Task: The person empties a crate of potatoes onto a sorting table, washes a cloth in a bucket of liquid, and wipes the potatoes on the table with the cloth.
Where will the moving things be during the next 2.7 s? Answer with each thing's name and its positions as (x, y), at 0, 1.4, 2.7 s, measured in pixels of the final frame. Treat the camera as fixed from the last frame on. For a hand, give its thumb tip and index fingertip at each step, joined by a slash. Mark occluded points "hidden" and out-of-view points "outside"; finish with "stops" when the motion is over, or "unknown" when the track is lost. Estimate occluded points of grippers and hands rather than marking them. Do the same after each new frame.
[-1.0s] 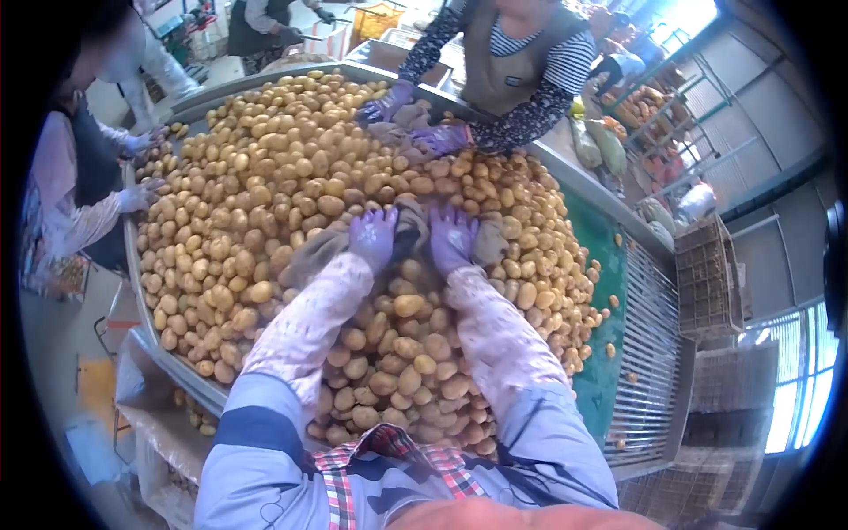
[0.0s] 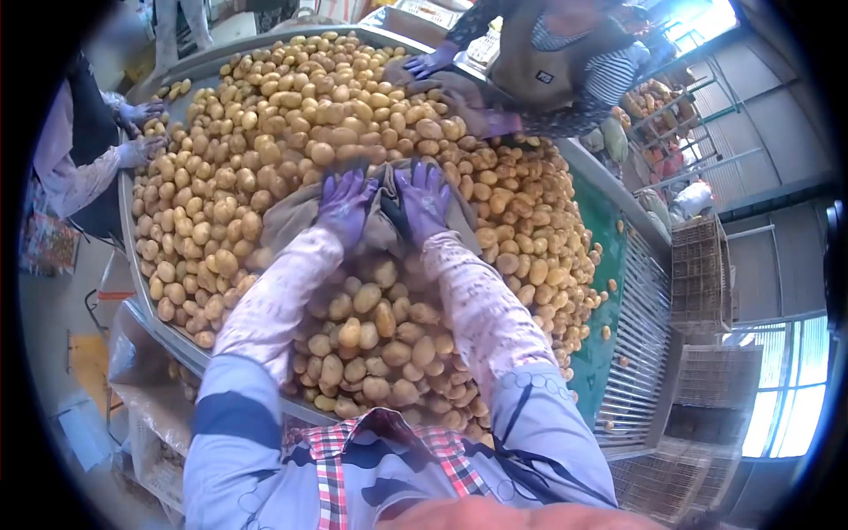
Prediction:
gray-brown wiping cloth: (382, 212) (410, 321) (461, 338)
left hand: (365, 209)/(372, 188) (387, 337)/(380, 299) (404, 317)/(412, 290)
right hand: (388, 203)/(396, 178) (424, 323)/(442, 287) (506, 335)/(520, 315)

